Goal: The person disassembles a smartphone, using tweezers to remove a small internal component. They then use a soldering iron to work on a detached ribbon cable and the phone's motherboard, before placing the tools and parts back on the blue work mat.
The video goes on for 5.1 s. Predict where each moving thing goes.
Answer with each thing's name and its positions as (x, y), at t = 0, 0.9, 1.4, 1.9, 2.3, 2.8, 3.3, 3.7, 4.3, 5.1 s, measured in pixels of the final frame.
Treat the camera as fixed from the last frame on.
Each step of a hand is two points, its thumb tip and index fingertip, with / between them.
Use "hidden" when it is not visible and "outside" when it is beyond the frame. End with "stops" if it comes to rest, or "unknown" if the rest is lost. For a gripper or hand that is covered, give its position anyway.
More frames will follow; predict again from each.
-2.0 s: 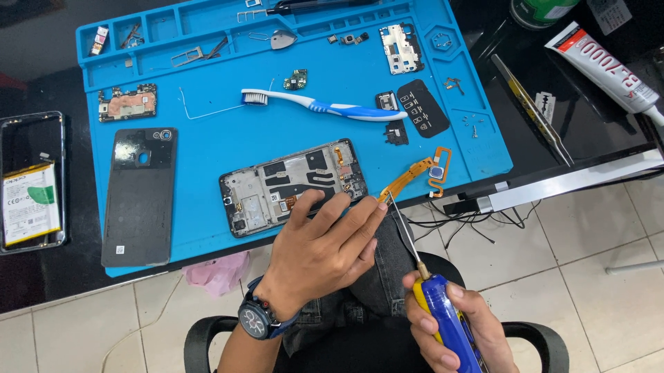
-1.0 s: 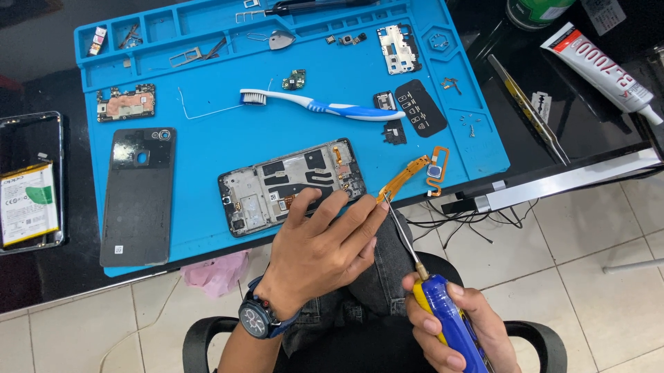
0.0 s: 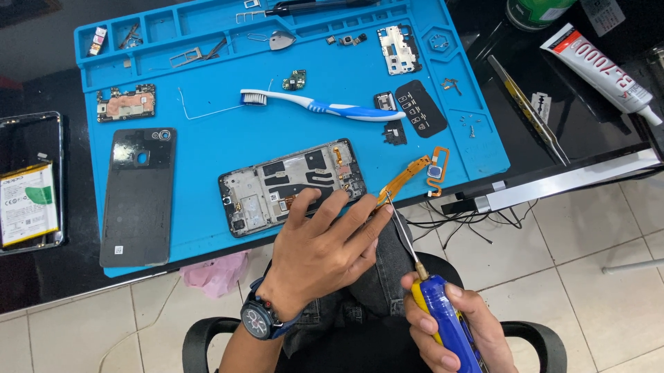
left hand: (376, 235)/(385, 207) (374, 234)/(382, 208) (381, 215)/(380, 202) (377, 198)/(380, 194) (382, 202)/(380, 200) (386, 203)/(382, 205) (387, 202)/(381, 205) (379, 206)/(378, 207) (379, 205)/(378, 205) (383, 216)/(379, 220)
right hand: (447, 285)/(405, 284) (450, 285)/(409, 283) (448, 287)/(408, 285) (454, 279)/(413, 277) (453, 283)/(412, 281) (449, 288)/(408, 288) (450, 287)/(409, 286) (446, 290)/(404, 287) (451, 283)/(408, 280) (450, 273)/(410, 272)

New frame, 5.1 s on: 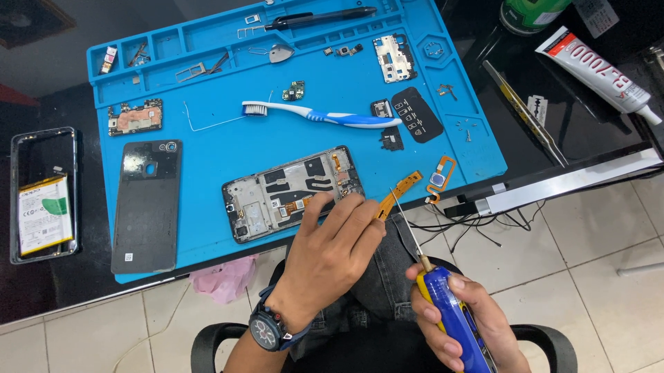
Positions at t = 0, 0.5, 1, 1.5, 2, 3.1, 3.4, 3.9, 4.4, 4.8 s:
blue and yellow soldering iron: (445, 304) (452, 304) (455, 302) (453, 305) (456, 305) (456, 309) (456, 309) (456, 308) stops
long orange ribbon cable: (385, 206) (399, 188) stops
left hand: (380, 219)/(377, 223) (396, 224)/(394, 206) (397, 225)/(392, 203) (399, 226)/(393, 205) (400, 229)/(393, 205) (399, 229)/(396, 204) (399, 229)/(396, 204) (381, 216)/(396, 204) stops
right hand: (450, 275)/(411, 274) (455, 277)/(415, 278) (461, 277)/(420, 276) (460, 279)/(419, 277) (463, 280)/(423, 278) (461, 283)/(420, 282) (462, 282)/(420, 281) stops

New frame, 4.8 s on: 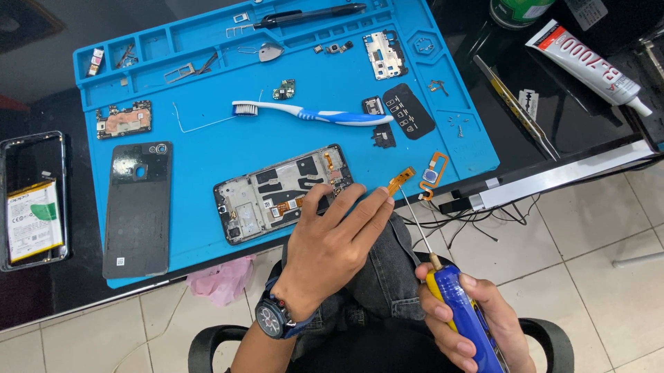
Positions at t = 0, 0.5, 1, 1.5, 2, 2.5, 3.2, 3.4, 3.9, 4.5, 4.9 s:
left hand: (377, 211)/(387, 201) (377, 212)/(387, 202) (375, 210)/(385, 202) (382, 217)/(386, 207) (394, 226)/(394, 203) (395, 227)/(396, 201) (397, 229)/(397, 201) stops

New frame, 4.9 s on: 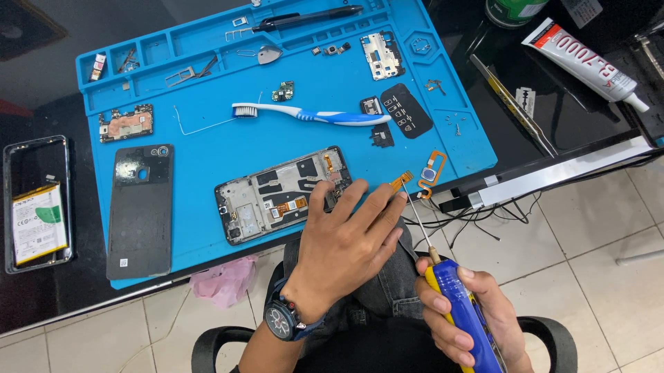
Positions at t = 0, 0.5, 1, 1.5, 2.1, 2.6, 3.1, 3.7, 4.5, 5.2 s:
blue and yellow soldering iron: (454, 296) (454, 298) (457, 297) (459, 297) (459, 299) (457, 300) (457, 296) (448, 302) (457, 301) (422, 305)
long orange ribbon cable: (397, 182) (397, 183) (396, 183) (395, 183) (395, 183) (396, 183) (396, 183) (395, 185) (178, 212) (191, 222)
left hand: (400, 227)/(400, 196) (401, 228)/(401, 197) (401, 229)/(400, 196) (401, 228)/(401, 197) (399, 228)/(401, 197) (399, 229)/(401, 196) (398, 229)/(399, 198) (384, 217)/(392, 207) (177, 230)/(174, 226) (251, 246)/(219, 218)
right hand: (459, 269)/(424, 271) (461, 270)/(426, 271) (461, 270)/(427, 272) (462, 270)/(427, 271) (463, 272)/(429, 273) (462, 274)/(427, 276) (463, 270)/(427, 271) (456, 272)/(420, 273) (470, 290)/(433, 286) (432, 292)/(397, 289)

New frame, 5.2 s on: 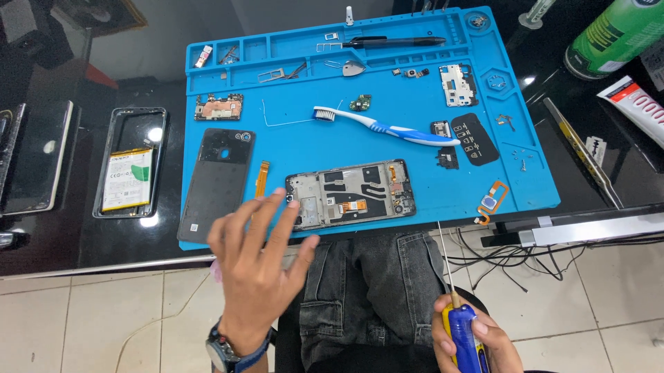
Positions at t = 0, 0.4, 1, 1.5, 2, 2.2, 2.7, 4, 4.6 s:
blue and yellow soldering iron: (462, 329) (460, 334) (446, 326) (552, 289) (464, 335) (453, 327) (441, 328) (438, 330) (525, 322)
left hand: (317, 235)/(295, 204) (394, 245)/(381, 211) (390, 248)/(378, 215) (387, 253)/(368, 205) (381, 230)/(369, 197) (372, 223)/(369, 201) (361, 219)/(386, 208) (357, 217)/(391, 211) (364, 225)/(390, 208)
right hand: (475, 318)/(436, 309) (472, 329)/(435, 316) (455, 314)/(418, 305) (533, 293)/(537, 250) (485, 326)/(441, 330) (462, 312)/(428, 315) (454, 311)/(418, 305) (445, 308)/(412, 305) (539, 315)/(517, 273)

